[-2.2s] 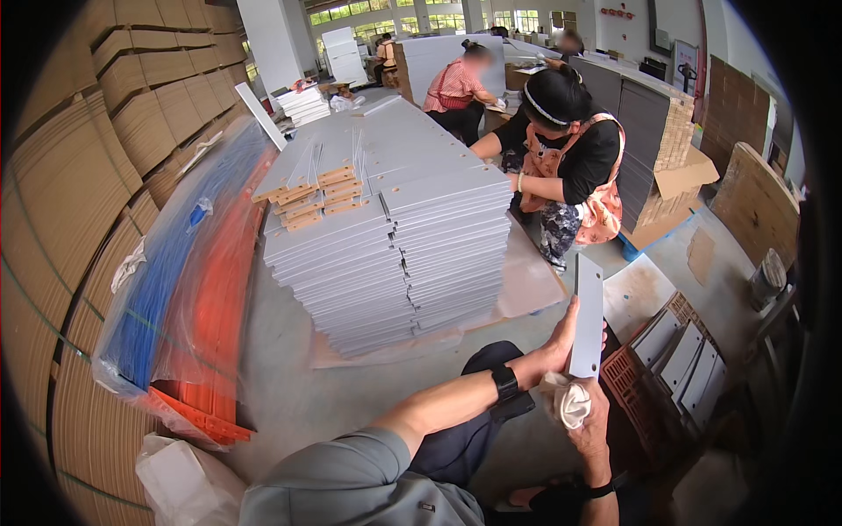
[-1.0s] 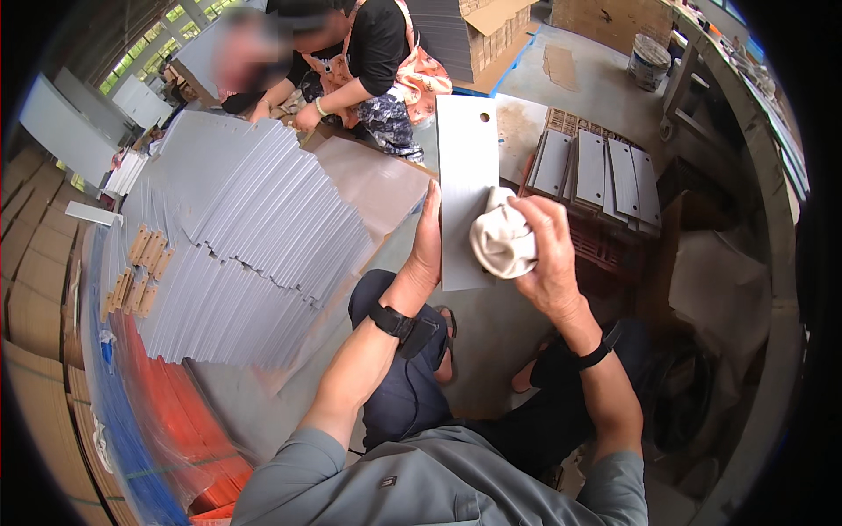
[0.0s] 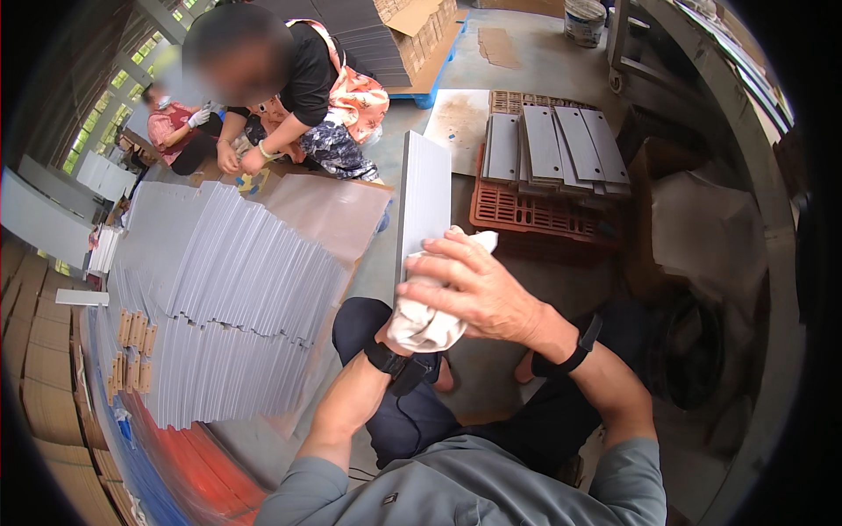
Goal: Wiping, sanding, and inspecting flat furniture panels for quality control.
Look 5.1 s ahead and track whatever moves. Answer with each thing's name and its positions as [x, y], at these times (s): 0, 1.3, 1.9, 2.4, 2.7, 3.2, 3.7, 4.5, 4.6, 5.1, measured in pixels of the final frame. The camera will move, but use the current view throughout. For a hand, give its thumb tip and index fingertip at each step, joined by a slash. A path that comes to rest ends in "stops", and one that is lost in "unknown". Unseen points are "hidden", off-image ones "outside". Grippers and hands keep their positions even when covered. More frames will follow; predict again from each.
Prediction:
grey panel with two holes: [425, 224] [422, 222] [419, 222] [401, 220] [408, 217] [382, 215] [118, 243] [125, 297] hidden hidden
off-white wiping cloth: [432, 309] [467, 339] [517, 245] [485, 361] [514, 287] [464, 337] [474, 310] [475, 311] [469, 316] [502, 288]
left hand: [431, 258]/[452, 243] [379, 212]/[443, 205] [370, 214]/[438, 203] [354, 211]/[415, 193] [363, 208]/[425, 192] [352, 204]/[388, 197] [113, 222]/[90, 242] [118, 260]/[101, 266] [119, 237]/[104, 234] [483, 181]/[464, 180]
right hand: [443, 318]/[404, 288] [486, 327]/[464, 322] [518, 250]/[518, 216] [505, 356]/[480, 344] [517, 296]/[511, 272] [477, 322]/[463, 307] [483, 303]/[478, 285] [491, 308]/[484, 293] [479, 311]/[472, 295] [524, 289]/[520, 271]

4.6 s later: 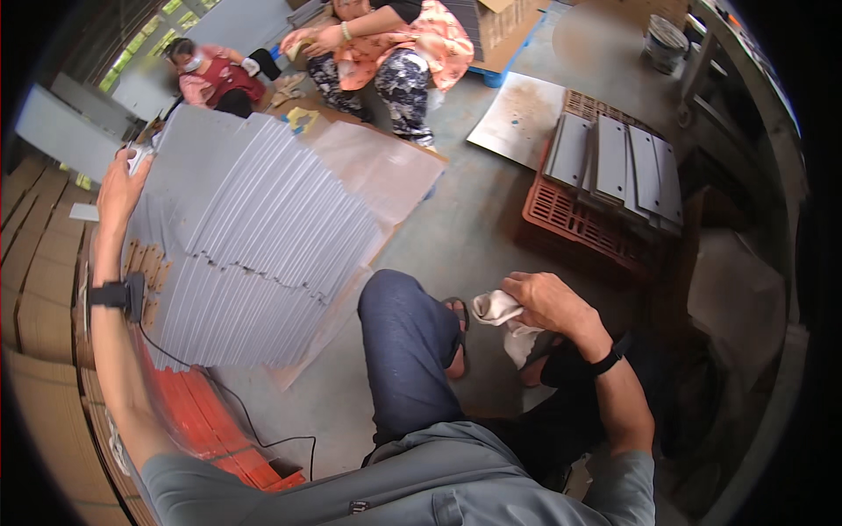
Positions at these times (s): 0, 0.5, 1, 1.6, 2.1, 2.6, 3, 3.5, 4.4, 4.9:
grey panel with two holes: [570, 149] [570, 149] [570, 149] [573, 150] [562, 126] [591, 209] [541, 234] [580, 281] [507, 203] [523, 210]
off-white wiping cloth: [505, 317] [553, 294] [590, 282] [585, 270] [599, 238] [601, 261] [614, 259] [654, 199] [521, 354] [580, 268]
left hand: [147, 158]/[131, 154] [547, 180]/[527, 174] [569, 186]/[552, 162] [559, 174]/[551, 164] [549, 151]/[546, 153] [545, 239]/[551, 233] [501, 200]/[549, 212] [539, 249]/[574, 280] [454, 168]/[519, 173] [470, 181]/[531, 189]
right hand: [517, 315]/[514, 297] [567, 307]/[570, 289] [611, 296]/[594, 271] [608, 281]/[589, 260] [613, 253]/[616, 240] [590, 251]/[594, 239] [601, 256]/[615, 231] [654, 182]/[662, 164] [531, 361]/[515, 340] [568, 280]/[577, 239]

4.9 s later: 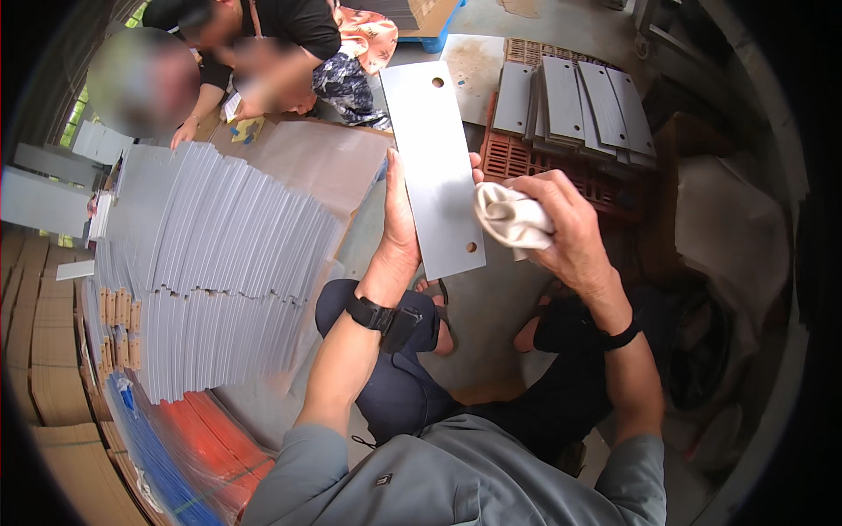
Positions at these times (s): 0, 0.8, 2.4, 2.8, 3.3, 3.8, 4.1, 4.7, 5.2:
grey panel with two holes: [435, 167] [463, 178] [471, 195] [471, 183] [420, 158] [465, 170] [489, 181] [516, 229] [511, 229]
off-white wiping cloth: [513, 217] [502, 298] [560, 187] [484, 272] [532, 144] [547, 139] stops
small blue sanding block: hidden hidden hidden hidden hidden hidden [623, 197] [623, 139] [605, 165]
left hand: [382, 151]/[456, 142] [460, 183]/[494, 175] [445, 160]/[453, 176] [452, 166]/[452, 179] [383, 140]/[393, 145] [433, 151]/[441, 154] [460, 162]/[466, 168] [495, 217]/[492, 215] [487, 220]/[484, 218]
right hand: [515, 233]/[512, 184] [489, 280]/[470, 247] [548, 193]/[547, 163] [492, 278]/[473, 262] [524, 159]/[517, 132] [618, 196]/[626, 188] [621, 202]/[625, 192] [621, 152]/[624, 133] [604, 178]/[607, 157]

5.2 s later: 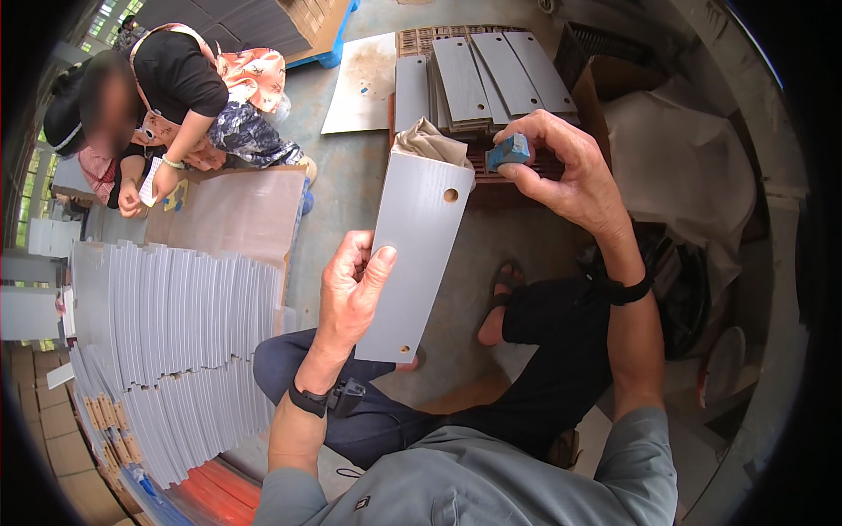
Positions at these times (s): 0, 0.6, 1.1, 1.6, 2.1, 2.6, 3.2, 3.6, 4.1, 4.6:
grey panel with two holes: [416, 255] [419, 257] [419, 257] [419, 257] [435, 266] [436, 271] [436, 271] [435, 276] [446, 286] [436, 281]
small blue sanding block: [508, 153] [498, 157] [498, 157] [500, 157] [479, 146] [466, 155] [461, 152] [481, 143] [449, 151] [455, 181]
left hand: [390, 252]/[391, 247] [393, 253]/[392, 247] [394, 253]/[393, 247] [394, 252]/[393, 248] [414, 263]/[409, 258] [415, 266]/[413, 258] [417, 266]/[414, 259] [414, 264]/[414, 260] [428, 277]/[428, 270] [418, 268]/[419, 264]
right hand: [510, 168]/[508, 143] [503, 177]/[501, 151] [500, 174]/[500, 147] [506, 174]/[503, 150] [481, 165]/[476, 133] [468, 178]/[458, 145] [474, 166]/[464, 138] [497, 156]/[490, 130] [473, 158]/[467, 137] [480, 178]/[473, 157]

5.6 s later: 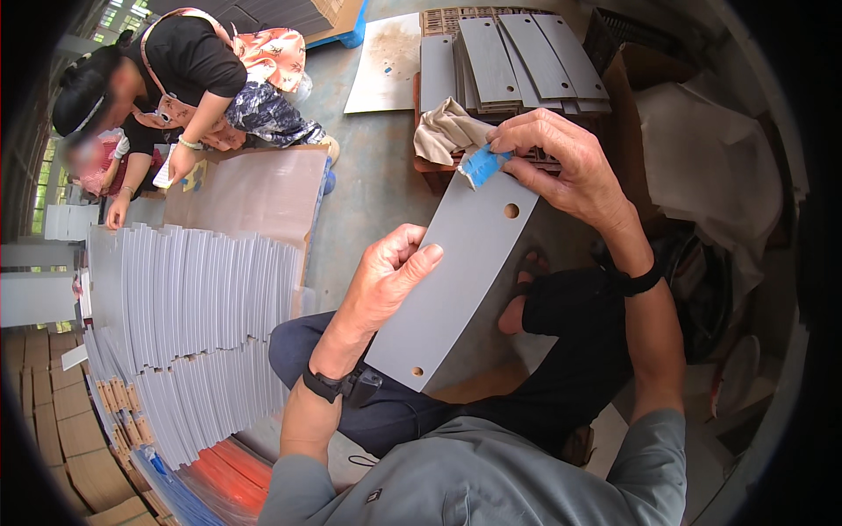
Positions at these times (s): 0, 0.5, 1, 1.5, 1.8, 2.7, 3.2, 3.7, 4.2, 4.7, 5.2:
grey panel with two holes: [455, 270] [456, 272] [394, 224] [311, 205] [262, 201] [244, 237] [251, 236] stops
small blue sanding block: [483, 164] [490, 114] [511, 120] [542, 139] [510, 179] [430, 277] stops
left hand: [437, 249]/[442, 246] [439, 257]/[442, 250] [367, 190]/[377, 193] [254, 180]/[290, 147] [201, 207]/[226, 148] [182, 267]/[189, 187] [186, 263]/[195, 180] [187, 266]/[192, 183] [188, 266]/[195, 183] stops
right hand: [507, 160]/[501, 142] [510, 131]/[509, 109] [529, 133]/[522, 115] [560, 142]/[537, 125] [536, 160]/[500, 157] [440, 292]/[457, 265] [438, 289]/[451, 262] [433, 294]/[448, 267] stops

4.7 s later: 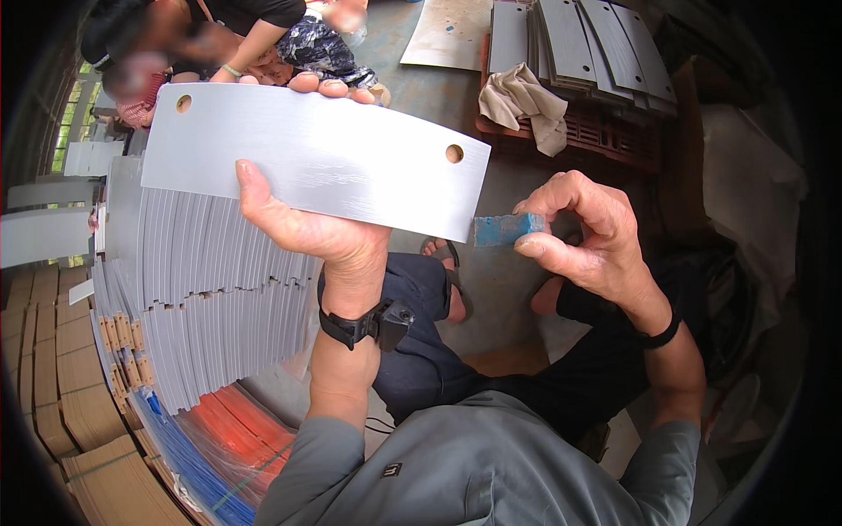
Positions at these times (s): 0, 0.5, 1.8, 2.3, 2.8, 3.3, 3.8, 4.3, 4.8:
grey panel with two holes: [316, 154] [317, 155] [319, 152] [320, 154] [326, 151] [336, 151] [337, 140] [335, 167] [338, 169]
small blue sanding block: [508, 230] [507, 234] [500, 247] [510, 226] [513, 257] [495, 203] [486, 316] [588, 183] [594, 179]
left hand: [236, 177]/[258, 86] [237, 178]/[259, 86] [244, 168]/[262, 85] [245, 170]/[264, 84] [246, 163]/[272, 83] [255, 151]/[280, 84] [261, 129]/[293, 75] [320, 111]/[378, 74] [322, 115]/[387, 74]
right hand: [515, 252]/[532, 226] [514, 255]/[530, 232] [506, 273]/[522, 244] [519, 246]/[534, 216] [538, 267]/[535, 239] [521, 220]/[513, 194] [516, 318]/[505, 292] [611, 200]/[592, 165] [620, 194]/[596, 162]

